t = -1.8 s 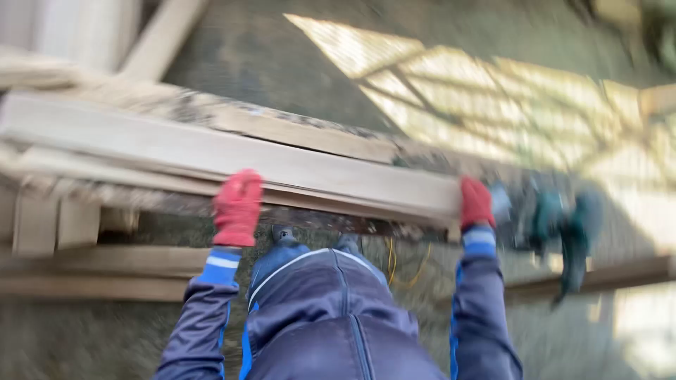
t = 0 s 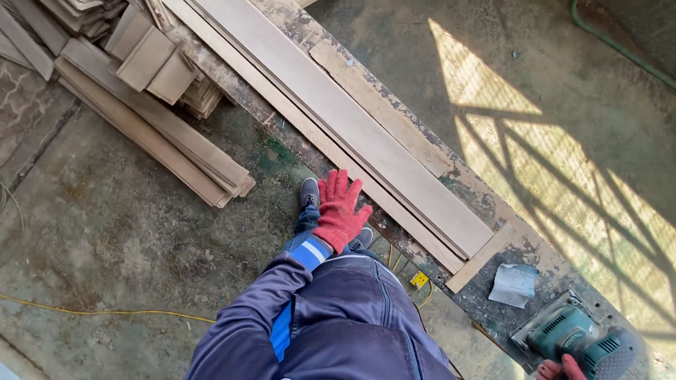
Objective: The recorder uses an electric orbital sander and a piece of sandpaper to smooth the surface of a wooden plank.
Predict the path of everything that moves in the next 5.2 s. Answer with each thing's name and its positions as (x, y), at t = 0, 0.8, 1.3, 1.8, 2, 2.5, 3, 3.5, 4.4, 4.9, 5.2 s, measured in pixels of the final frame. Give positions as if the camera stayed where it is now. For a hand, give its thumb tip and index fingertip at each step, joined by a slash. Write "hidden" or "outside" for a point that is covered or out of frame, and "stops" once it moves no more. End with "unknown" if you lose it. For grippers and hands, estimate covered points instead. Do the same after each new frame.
teal electric orbital sander: (576, 336) outside (443, 238) (279, 103) (286, 82) (284, 56) (257, 29) outside outside outside outside
left hand: (368, 209)/(359, 180) (366, 208)/(360, 190) (343, 234)/(356, 233) (271, 126)/(299, 142) (307, 94)/(328, 112) (310, 56)/(331, 79) (291, 41)/(309, 58) outside outside outside outside
right hand: (554, 362)/(554, 364) outside (420, 276)/(422, 272) (293, 151)/(300, 144) (289, 110)/(298, 114) (280, 76)/(296, 71) (238, 28)/(257, 34) outside outside outside outside

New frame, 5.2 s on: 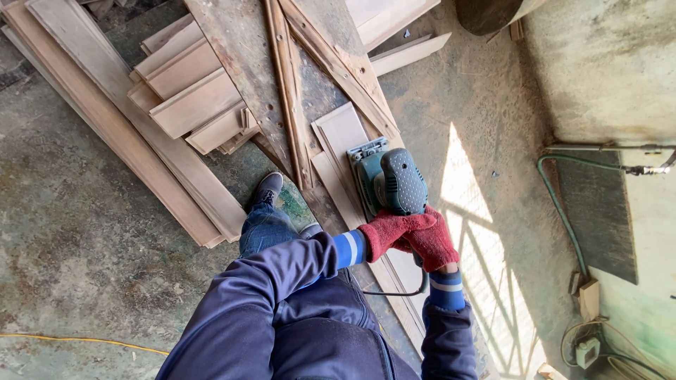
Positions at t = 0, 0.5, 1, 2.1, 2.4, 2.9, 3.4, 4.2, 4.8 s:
teal electric orbital sander: (389, 179) (416, 248) (444, 293) (395, 207) (375, 168) (358, 117) (343, 114) (349, 119) (371, 129)
left hand: (429, 217)/(424, 220) (446, 287)/(441, 290) (460, 335)/(458, 337) (434, 243)/(430, 249) (416, 206)/(414, 209) (398, 149)/(400, 157) (387, 150)/(389, 154) (393, 154)/(393, 159) (409, 166)/(409, 171)
right hand: (402, 217)/(402, 218) (422, 285)/(424, 287) (444, 333)/(444, 341) (401, 241)/(404, 241) (384, 210)/(389, 209) (369, 160)/(375, 152) (359, 152)/(362, 151) (363, 159)/(367, 157) (382, 167)/(385, 165)

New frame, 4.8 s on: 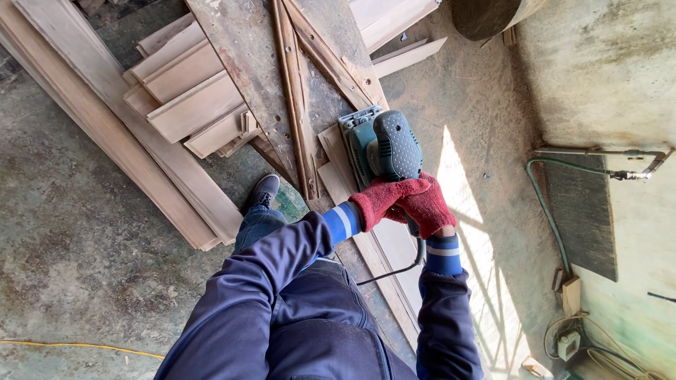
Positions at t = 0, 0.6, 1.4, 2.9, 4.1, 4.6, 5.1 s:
teal electric orbital sander: (382, 146) (355, 142) (404, 210) (425, 260) (370, 132) (376, 138) (366, 131)
left hand: (420, 183)/(418, 186) (401, 175)/(398, 177) (440, 247)/(434, 250) (456, 300)/(450, 304) (410, 166)/(406, 175) (413, 177)/(410, 183) (405, 170)/(405, 174)
right hand: (394, 183)/(395, 181) (376, 181)/(373, 176) (415, 253)/(415, 250) (431, 293)/(431, 295) (383, 173)/(386, 170) (384, 179)/(389, 178) (378, 166)/(382, 165)

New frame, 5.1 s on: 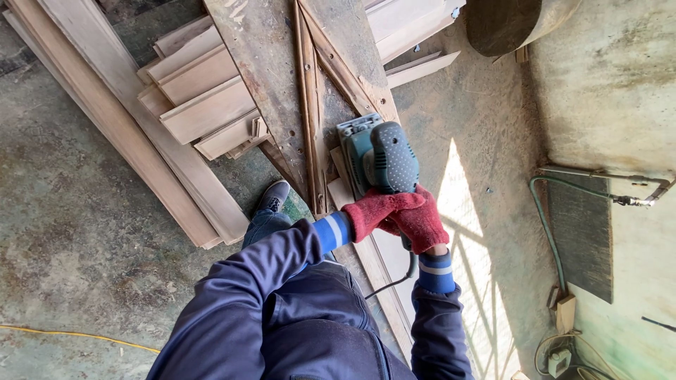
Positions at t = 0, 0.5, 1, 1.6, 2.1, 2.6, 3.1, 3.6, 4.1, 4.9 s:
teal electric orbital sander: (380, 156) (387, 162) (379, 155) (407, 232) (435, 297) (450, 328) (430, 288) (396, 222) (380, 163) (418, 248)
left hand: (416, 198)/(415, 199) (422, 203)/(418, 206) (414, 194)/(407, 197) (436, 274)/(428, 273) (450, 338)/(444, 340) (465, 373)/(451, 369) (453, 330)/(444, 331) (427, 262)/(423, 267) (411, 202)/(407, 207) (448, 294)/(438, 285)
right hand: (390, 192)/(394, 190) (389, 205)/(394, 202) (386, 195)/(388, 189) (411, 269)/(412, 265) (434, 337)/(430, 341) (440, 361)/(438, 368) (431, 323)/(428, 325) (408, 258)/(405, 254) (389, 204)/(388, 196) (421, 279)/(423, 279)

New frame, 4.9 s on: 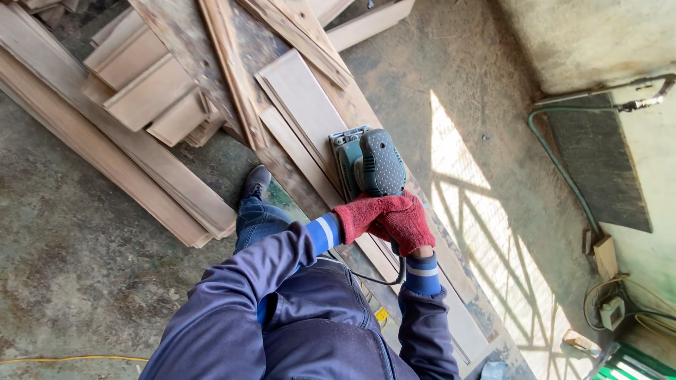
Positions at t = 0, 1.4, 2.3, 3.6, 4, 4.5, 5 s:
teal electric orbital sander: (370, 164) (415, 228) (397, 210) (478, 315) (441, 267) (433, 261) (478, 321)
left hand: (410, 202)/(405, 204) (444, 266)/(438, 268) (414, 246)/(412, 250) (504, 362)/(489, 354) (464, 302)/(458, 299) (461, 294)/(453, 288) (506, 367)/(490, 364)
right hand: (378, 195)/(386, 201) (426, 262)/(422, 263) (414, 252)/(405, 246) (485, 344)/(478, 342) (455, 304)/(449, 302) (446, 296)/(443, 295) (483, 357)/(480, 356)

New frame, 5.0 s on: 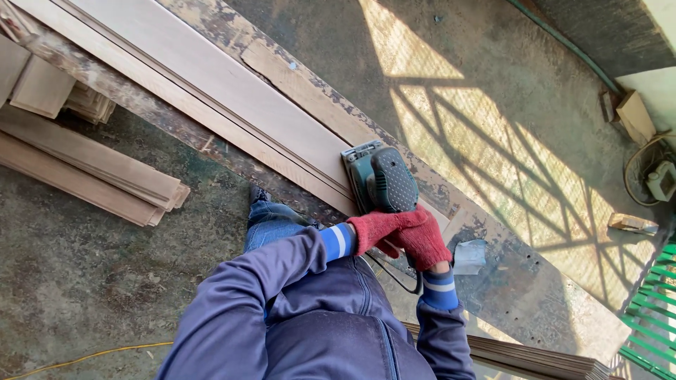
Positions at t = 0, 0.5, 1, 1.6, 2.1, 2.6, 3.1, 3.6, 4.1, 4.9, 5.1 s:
teal electric orbital sander: (381, 178) (443, 212) (406, 197) (445, 212) (441, 221) (433, 209) (478, 236) (444, 224) (398, 190) (272, 108) (271, 114)
left hand: (421, 218)/(416, 227) (300, 154)/(280, 125) (304, 165)/(277, 126) (303, 162)/(277, 123) (303, 162)/(277, 123) (303, 163)/(276, 121) (304, 163)/(278, 122) (305, 163)/(278, 124) (294, 169)/(262, 129) (248, 184)/(224, 154) (251, 179)/(227, 145)
right hand: (393, 217)/(397, 220) (434, 248)/(445, 256) (405, 233)/(417, 230) (437, 245)/(449, 248) (429, 256)/(444, 255) (424, 244)/(438, 242) (466, 267)/(472, 270) (442, 262)/(455, 260) (401, 228)/(415, 223) (272, 154)/(297, 141) (276, 159)/(299, 149)

